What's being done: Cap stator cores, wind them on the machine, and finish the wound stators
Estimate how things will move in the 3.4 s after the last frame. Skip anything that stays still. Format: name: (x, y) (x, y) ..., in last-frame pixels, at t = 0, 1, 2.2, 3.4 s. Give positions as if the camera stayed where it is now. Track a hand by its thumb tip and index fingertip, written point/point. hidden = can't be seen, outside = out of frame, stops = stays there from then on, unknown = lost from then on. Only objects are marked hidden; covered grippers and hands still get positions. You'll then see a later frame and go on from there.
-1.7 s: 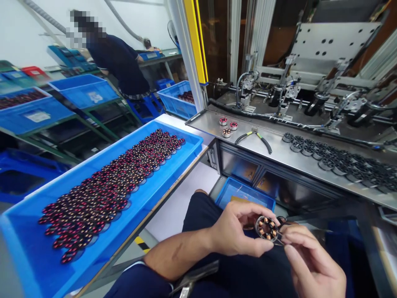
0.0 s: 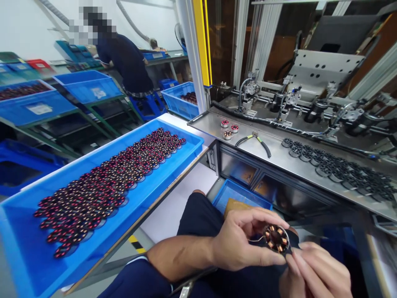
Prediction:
copper-wound stator with metal ring: (276, 239) (276, 227) (280, 248) (280, 238)
left hand: (289, 284)/(286, 228) (265, 229)/(283, 223) (268, 279)/(265, 234) (280, 277)/(285, 233)
right hand: (290, 257)/(284, 263) (291, 238)/(287, 241) (296, 246)/(291, 254) (298, 260)/(291, 254)

